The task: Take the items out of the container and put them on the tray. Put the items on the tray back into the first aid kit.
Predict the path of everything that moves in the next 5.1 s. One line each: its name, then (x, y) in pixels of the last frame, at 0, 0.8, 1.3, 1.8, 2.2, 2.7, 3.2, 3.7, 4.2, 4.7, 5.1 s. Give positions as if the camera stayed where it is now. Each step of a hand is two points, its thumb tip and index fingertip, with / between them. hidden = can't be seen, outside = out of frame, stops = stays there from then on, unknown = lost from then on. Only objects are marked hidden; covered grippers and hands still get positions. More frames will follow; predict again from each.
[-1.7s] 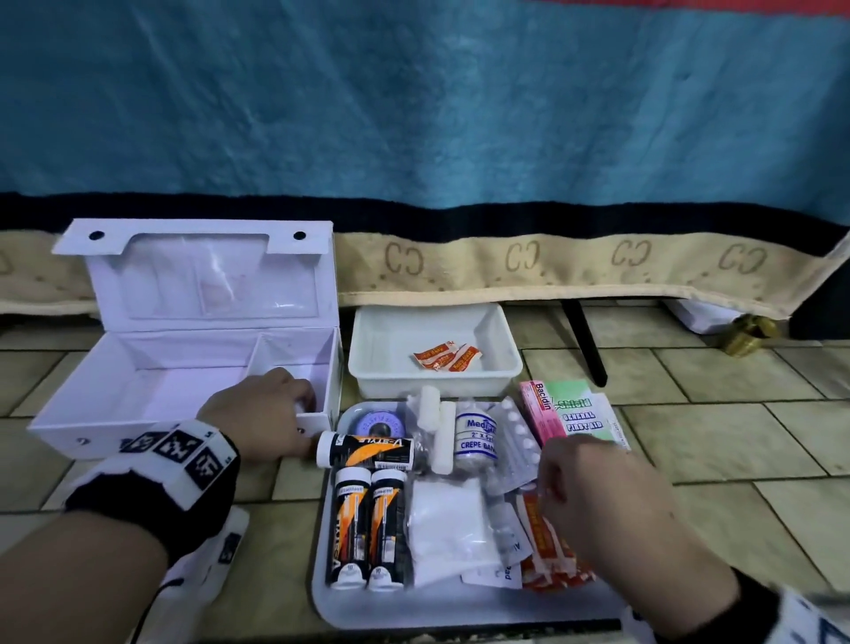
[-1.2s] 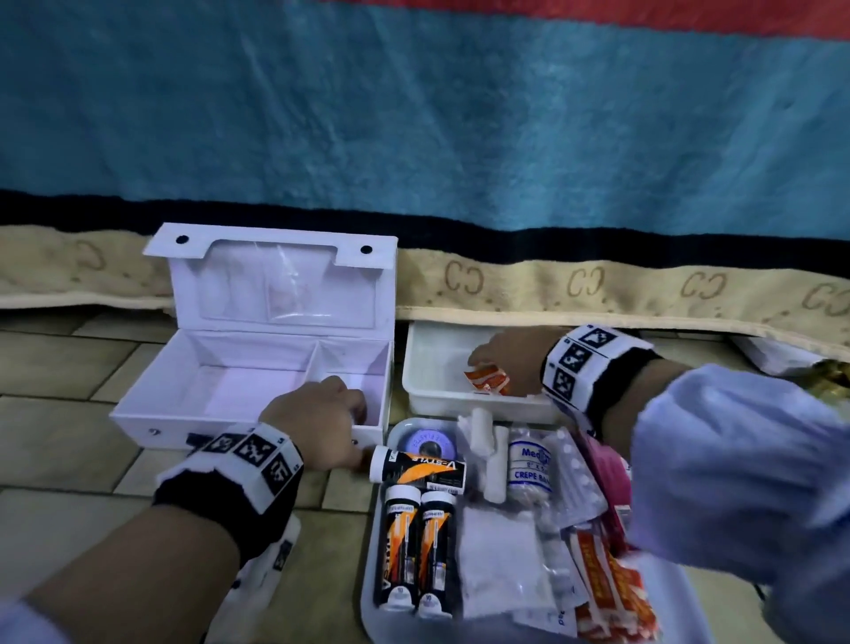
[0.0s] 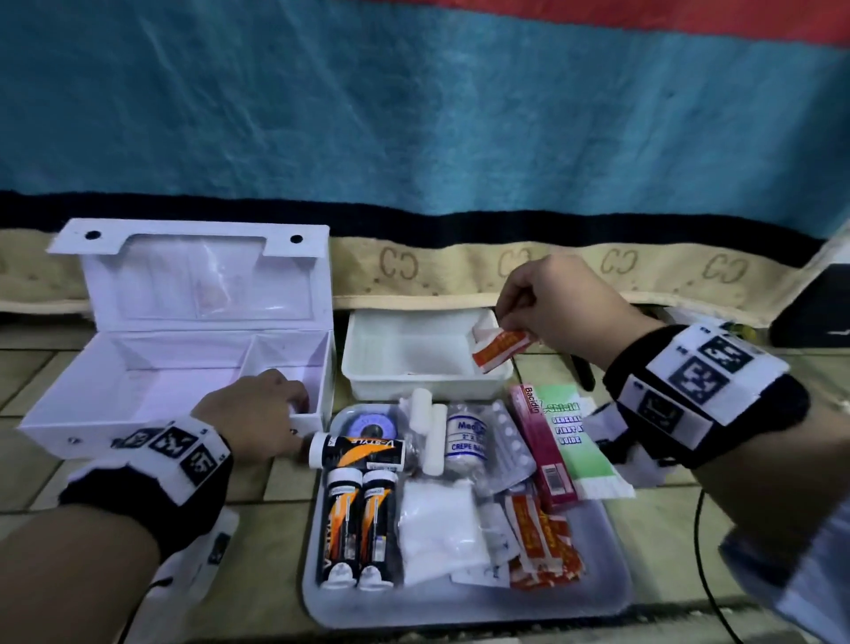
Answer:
orange plaster strips: (501, 347) (520, 513) (526, 520) (526, 520) (526, 520) (526, 520) hidden hidden hidden hidden hidden
orange plaster strip: hidden hidden hidden hidden (413, 377) (421, 319) (512, 503) (516, 520) hidden hidden hidden
black and orange tablet tube: (360, 453) (360, 453) (360, 453) (360, 453) (360, 453) (360, 453) (360, 453) (360, 453) (339, 454) (387, 391) (384, 394)
black and orange tablet tube: (341, 527) (341, 527) (341, 527) (341, 527) (341, 527) (341, 527) (341, 527) (341, 527) (340, 512) (338, 512) (242, 468)
left hand: (315, 439)/(311, 405) (318, 438)/(310, 406) (316, 438)/(311, 406) (315, 439)/(312, 408) (312, 440)/(309, 408) (314, 438)/(307, 405) (316, 437)/(310, 408) (310, 447)/(316, 389) (354, 518)/(334, 509) (357, 517)/(324, 527) (261, 471)/(250, 470)
right hand: (505, 323)/(499, 316) (520, 479)/(503, 470) (504, 488)/(476, 454) (451, 347)/(440, 347) (413, 369)/(412, 361) (408, 311)/(426, 309) (519, 511)/(532, 506) (462, 442)/(474, 435) (370, 437)/(350, 430) (392, 410)/(406, 390) (373, 402)/(390, 410)

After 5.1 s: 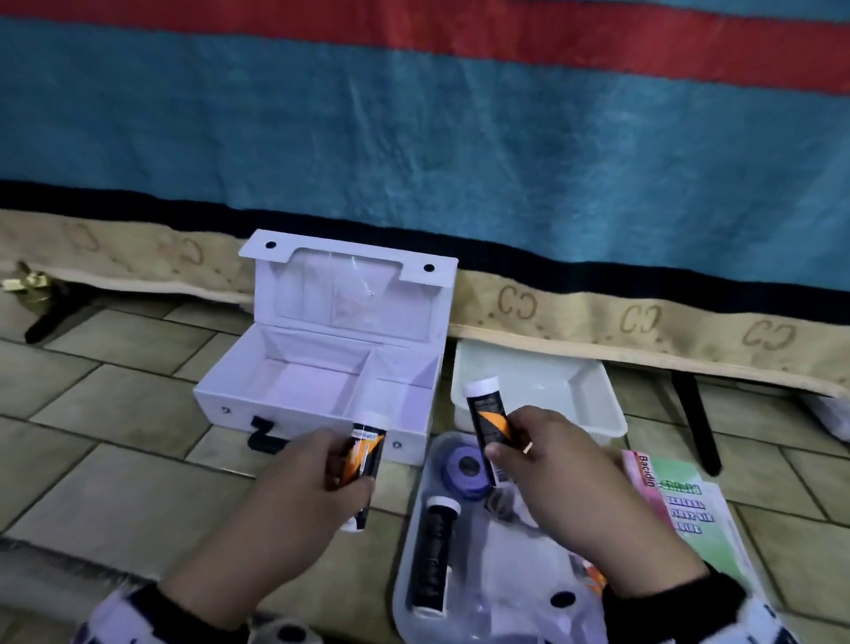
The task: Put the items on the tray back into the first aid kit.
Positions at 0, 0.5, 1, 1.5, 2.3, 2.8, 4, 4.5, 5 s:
black and orange tablet tube: (493, 428) (296, 344) (296, 354) (265, 392) (275, 393) hidden (268, 385) stops
black and orange tablet tube: (360, 467) (244, 340) (249, 396) (222, 381) stops
black and orange tablet tube: (434, 555) (434, 555) (434, 555) hidden hidden hidden (431, 534) (317, 381) (257, 378)
pink Bacidin box: (647, 487) (647, 487) (647, 487) (647, 487) (647, 487) (647, 487) (672, 508) (475, 353) (314, 369)
left hand: (374, 474)/(367, 472) (243, 346)/(257, 323) (242, 388)/(233, 399) (241, 351)/(252, 348) (257, 406)/(264, 382) (281, 414)/(294, 382) (448, 588)/(469, 475) (321, 421)/(312, 339) (217, 371)/(253, 331)
right hand: (483, 433)/(499, 445) (269, 365)/(289, 323) (287, 365)/(289, 329) (286, 379)/(266, 373) (302, 381)/(293, 381) (365, 379)/(350, 368) (676, 523)/(695, 503) (467, 379)/(463, 342) (323, 364)/(306, 344)

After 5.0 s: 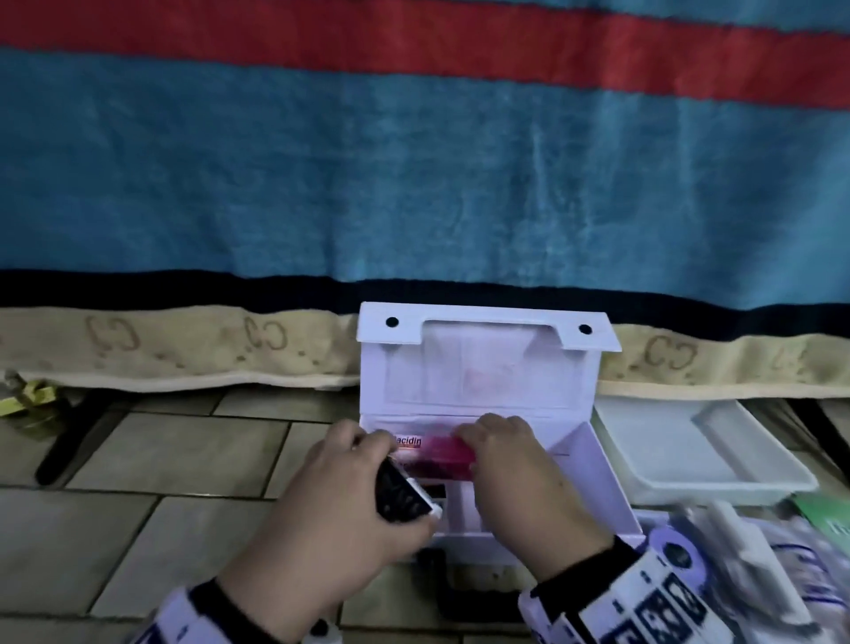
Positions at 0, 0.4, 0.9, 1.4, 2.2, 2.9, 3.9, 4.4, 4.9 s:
pink Bacidin box: (432, 454) (419, 463) (414, 465) (412, 464) (412, 464) (423, 469) stops
blue tape roll: (675, 554) (675, 554) (675, 554) (675, 554) (675, 554) (675, 554) (704, 534) (667, 510) (659, 518)
left hand: (444, 528)/(416, 442) (416, 505)/(403, 454) (409, 501)/(397, 475) (393, 494)/(402, 462) (378, 504)/(404, 475) (540, 502)/(533, 466) (714, 552)/(699, 518) (684, 528)/(661, 462) (671, 531)/(646, 462)
right hand: (486, 462)/(447, 434) (456, 477)/(416, 445) (454, 479)/(416, 448) (452, 493)/(424, 489) (464, 482)/(416, 441) (655, 452)/(608, 417) outside (712, 577)/(683, 568) (680, 571)/(655, 563)

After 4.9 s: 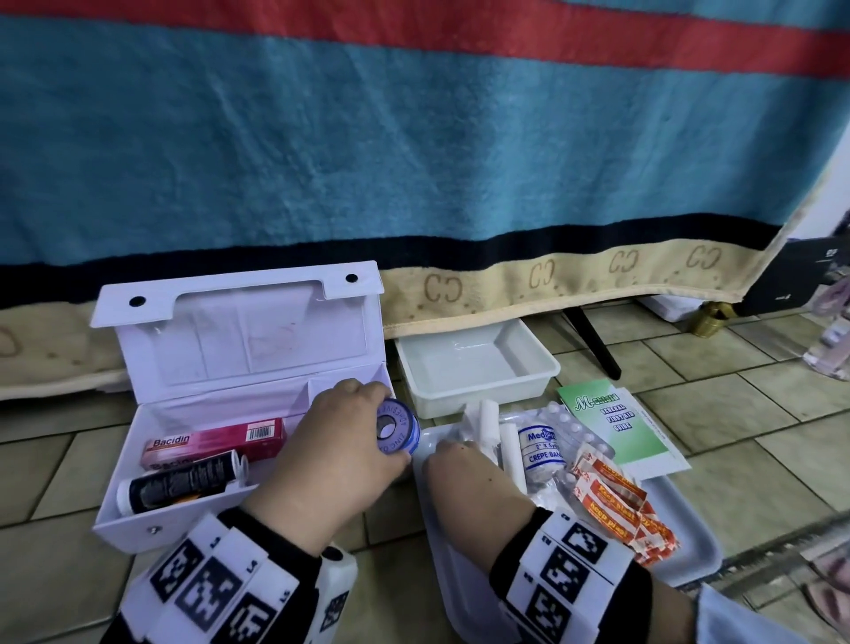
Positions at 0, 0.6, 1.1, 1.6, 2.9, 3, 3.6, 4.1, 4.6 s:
black and orange tablet tube: (181, 482) (181, 482) (181, 482) (181, 482) (211, 477) (212, 478) (220, 476) (224, 478) (228, 480)
blue tape roll: (393, 428) (322, 424) (268, 448) (222, 475) stops
clear tape roll: hidden hidden (372, 443) (274, 445) (266, 464) stops
left hand: (415, 436)/(400, 385) (345, 435)/(334, 377) (290, 465)/(297, 410) (206, 469)/(226, 410) (204, 476)/(225, 434) (204, 475)/(224, 434) (205, 477)/(226, 434) (206, 473)/(226, 431) (200, 480)/(222, 436)
right hand: (448, 468)/(439, 468) (440, 467)/(408, 458) (362, 472)/(345, 420) (247, 471)/(248, 426) (269, 464)/(279, 451) (265, 467)/(280, 451) (267, 471)/(258, 463) (250, 480)/(247, 455) (258, 477)/(250, 447)

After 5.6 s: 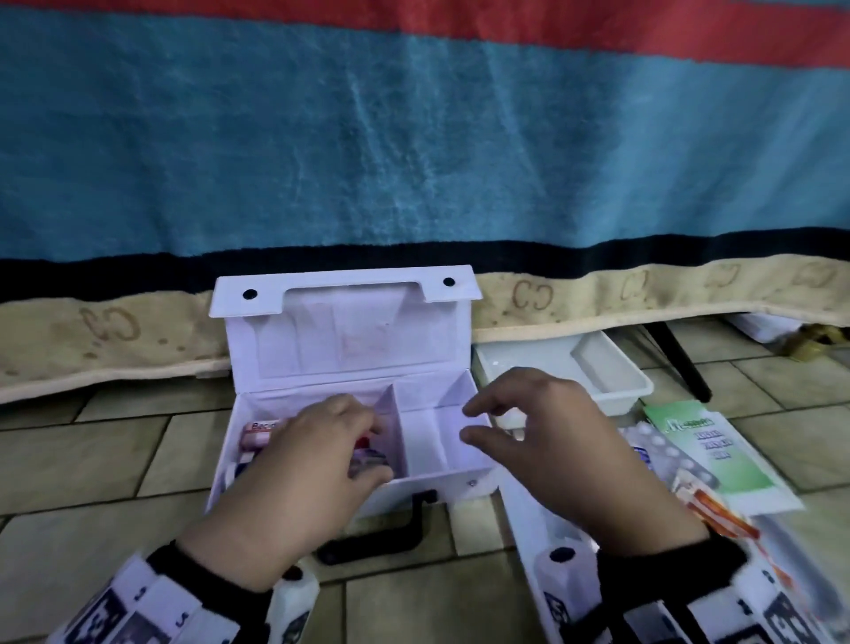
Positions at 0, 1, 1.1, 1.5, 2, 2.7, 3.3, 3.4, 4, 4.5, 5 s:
white gauze packet: hidden (601, 552) (592, 547) (571, 517) (562, 502) (382, 441) (342, 417) (341, 416) (441, 372) (434, 426) (424, 429)
white gauze packet: hidden (663, 596) (665, 590) (656, 574) (649, 536) (445, 397) (421, 425) (421, 426) (446, 441) stops
left hand: (409, 459)/(401, 423) (615, 536)/(578, 486) (600, 525)/(568, 485) (562, 497)/(556, 474) (547, 484)/(548, 464) (363, 448)/(367, 431) (326, 423)/(329, 410) (327, 422)/(327, 406) (399, 425)/(384, 382) (363, 488)/(382, 486) (363, 494)/(381, 493)
right hand: (456, 433)/(455, 415) (658, 587)/(630, 550) (653, 593)/(621, 552) (681, 610)/(625, 546) (698, 569)/(651, 543) (477, 393)/(464, 398) (455, 415)/(439, 416) (457, 419)/(444, 418) (447, 375)/(463, 352) (458, 408)/(456, 381) (456, 424)/(443, 423)

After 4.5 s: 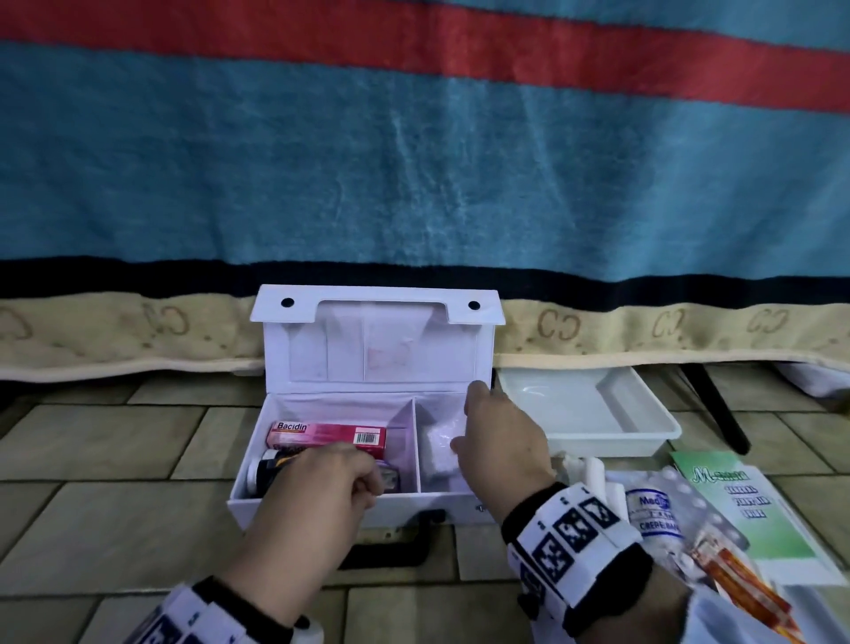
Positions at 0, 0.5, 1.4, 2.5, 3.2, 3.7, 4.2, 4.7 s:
blister pack of white pills: (701, 511) (701, 511) (701, 511) (647, 460) (592, 466) stops
blister pack of pills: hidden hidden hidden (766, 537) (667, 512) (669, 515) (668, 512) (664, 517)
left hand: (369, 497)/(387, 498) (369, 503)/(385, 504) (533, 496)/(526, 501) (653, 441)/(648, 437) (606, 465)/(606, 460) (609, 471)/(609, 467) (600, 468)/(604, 463) (600, 470)/(608, 465)
right hand: (469, 430)/(471, 403) (467, 445)/(455, 442) (782, 496)/(767, 491) (723, 455)/(729, 473) (675, 508)/(658, 492) (691, 526)/(654, 489) (679, 515)/(656, 486) (670, 526)/(646, 493)

